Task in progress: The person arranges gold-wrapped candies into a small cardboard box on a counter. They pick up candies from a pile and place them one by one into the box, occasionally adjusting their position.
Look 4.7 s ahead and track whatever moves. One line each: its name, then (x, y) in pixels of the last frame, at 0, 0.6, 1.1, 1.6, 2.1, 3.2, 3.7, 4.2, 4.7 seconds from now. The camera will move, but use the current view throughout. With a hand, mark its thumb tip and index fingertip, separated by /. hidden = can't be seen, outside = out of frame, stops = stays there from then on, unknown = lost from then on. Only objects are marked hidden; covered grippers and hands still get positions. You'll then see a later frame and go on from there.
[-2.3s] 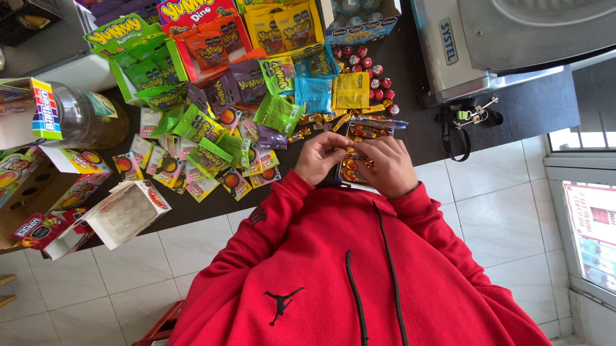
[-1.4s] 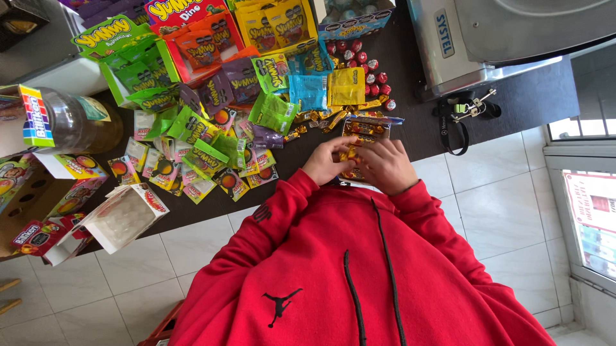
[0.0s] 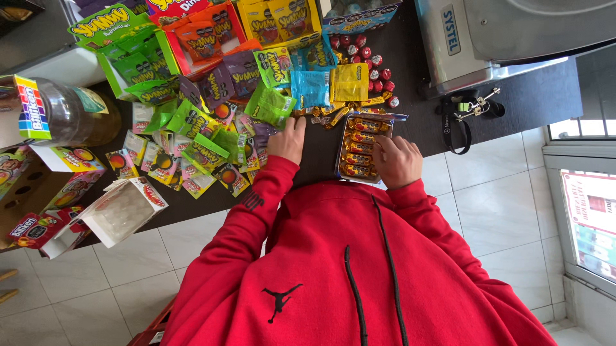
gold-wrapped candy: hidden (324, 140) (353, 146) (363, 149) (364, 149) (364, 138) hidden hidden hidden
gold-wrapped candy: hidden hidden hidden hidden hidden (340, 115) (363, 141) (363, 155) (357, 155)
left hand: (294, 139)/(302, 119) (323, 135)/(319, 122) (351, 145)/(343, 136) (355, 146)/(358, 141) (360, 150)/(364, 140) (333, 122)/(332, 116) (352, 141)/(354, 138) (356, 159)/(363, 145) (338, 152)/(341, 146)
right hand: (380, 145)/(378, 141) (372, 142)/(369, 139) (353, 157)/(361, 142) (352, 179)/(365, 154) (364, 160)/(365, 149) (372, 148)/(375, 147) (360, 154)/(371, 127) (364, 160)/(368, 149) (362, 157)/(366, 159)

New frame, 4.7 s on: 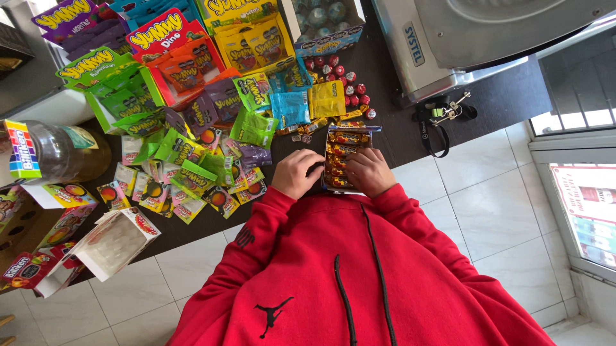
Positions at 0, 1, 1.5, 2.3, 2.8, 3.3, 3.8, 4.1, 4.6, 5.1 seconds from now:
gold-wrapped candy: (314, 126) (311, 139) (310, 145) (337, 156) (342, 161) (343, 160) hidden hidden hidden hidden
gold-wrapped candy: hidden hidden hidden hidden hidden hidden hidden (292, 126) (297, 124) (311, 147)
green candy packet: (254, 128) (254, 128) (254, 128) (254, 128) (254, 128) (254, 128) (254, 128) (246, 127) (246, 134) (271, 138)
left hand: (322, 166)/(323, 160) (324, 134)/(311, 130) (309, 147)/(311, 142) (337, 175)/(326, 147) (339, 166)/(340, 150) (318, 160)/(316, 151) (298, 148)/(298, 138) (290, 137)/(292, 126) (290, 131)/(287, 122) (301, 143)/(304, 139)
right hand: (345, 168)/(349, 170) (350, 167)/(354, 164) (347, 163)/(349, 157) (337, 168)/(343, 152) (346, 171)/(345, 151) (347, 178)/(350, 175) (345, 179)/(352, 170) (347, 175)/(355, 170) (343, 173)/(353, 168) (346, 166)/(351, 159)

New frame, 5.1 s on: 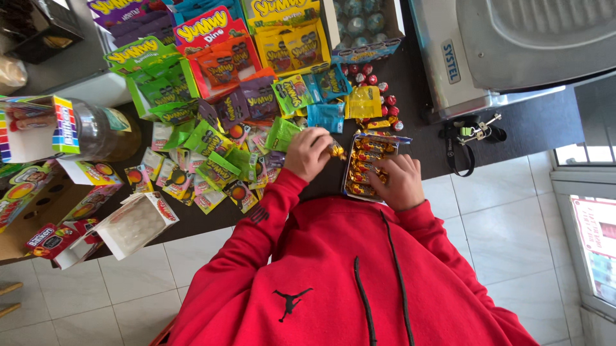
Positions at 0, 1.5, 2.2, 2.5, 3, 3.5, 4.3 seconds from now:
gold-wrapped candy: (336, 150) (363, 186) (355, 187) hidden hidden hidden hidden
left hand: (327, 145)/(331, 142) (353, 186)/(357, 182) (336, 163)/(338, 160) (330, 121)/(332, 117) (335, 98)/(338, 104) (336, 109)/(341, 101) (349, 136)/(369, 144)
right hand: (370, 173)/(376, 166) (371, 192)/(369, 182) (356, 194)/(365, 188) (360, 192)/(365, 184) (401, 155)/(405, 156) (406, 109)/(407, 97) (377, 131)/(382, 121)

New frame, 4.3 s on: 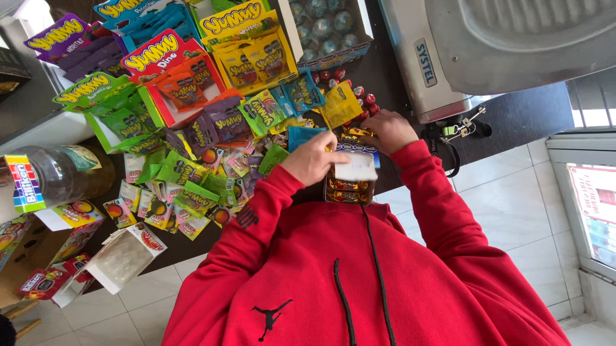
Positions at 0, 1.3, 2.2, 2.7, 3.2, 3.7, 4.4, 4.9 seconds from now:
small cardboard candy box: (351, 173) (343, 175) (343, 175) (343, 175) (342, 171) (339, 179) stops
gold-wrapped candy: hidden (296, 158) (309, 185) (312, 184) (309, 182) (330, 180) (328, 188) (332, 181)
gold-wrapped candy: (361, 133) (348, 172) (335, 164) (332, 165) (333, 154) hidden hidden hidden
left hand: (328, 155)/(349, 162) (305, 159)/(293, 143) (310, 176)/(299, 167) (310, 176)/(305, 168) (311, 179)/(304, 172) (322, 186)/(319, 172) (309, 179)/(313, 171) (313, 178)/(318, 172)
right hand: (359, 140)/(363, 129) (356, 179)/(357, 166) (345, 166)/(347, 151) (345, 168)/(341, 162) (339, 162)/(340, 148) (335, 159)/(336, 149) (323, 184)/(317, 184) (330, 192)/(331, 188)

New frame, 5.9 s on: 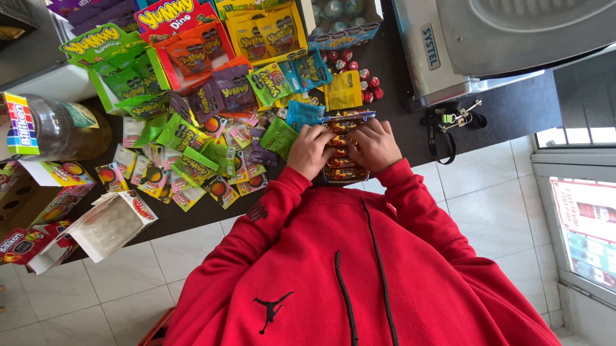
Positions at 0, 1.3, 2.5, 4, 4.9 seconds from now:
small cardboard candy box: (346, 148) (347, 149) (358, 154) (351, 150) (351, 151)
gold-wrapped candy: hidden hidden (395, 159) (348, 151) hidden
left hand: (333, 149)/(333, 137) (331, 159)/(316, 131) (352, 160)/(351, 153) (340, 154)/(336, 150) (335, 131)/(343, 125)
right hand: (351, 143)/(348, 136) (379, 122)/(375, 109) (410, 157)/(413, 155) (353, 157)/(354, 146) (370, 87)/(372, 69)

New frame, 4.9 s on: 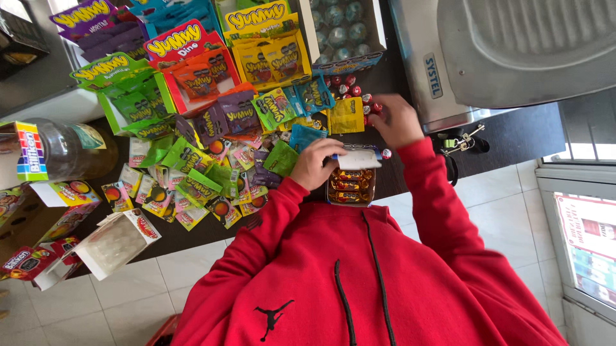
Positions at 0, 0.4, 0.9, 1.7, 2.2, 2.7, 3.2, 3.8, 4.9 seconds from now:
bunch of gold-wrapped candies: hidden hidden hidden (320, 102) (317, 105) (356, 103) (370, 116) (392, 134) (321, 189)
gold-wrapped candy: hidden hidden hidden (310, 123) (310, 123) (317, 128) (323, 132) (263, 152) (299, 184)
yellow candy packet: (346, 115) (347, 121) (372, 108) (375, 104) stops
blue Yummy candy packet: (314, 95) (314, 95) (313, 92) (308, 88) (294, 82) stops
left hand: (337, 158)/(345, 153) (332, 156)/(342, 149) (313, 117)/(323, 104) (302, 101)/(297, 98) (293, 99)/(287, 93) (313, 124)/(319, 128) (315, 129)/(322, 128) (254, 142)/(254, 131) (316, 187)/(308, 177)
right hand: (371, 117)/(374, 100) (348, 115)/(353, 107) (378, 101)/(378, 84) (325, 118)/(326, 96) (323, 116)/(326, 95) (357, 116)/(365, 98) (370, 126)/(379, 110) (391, 151)/(404, 131) (334, 194)/(330, 182)

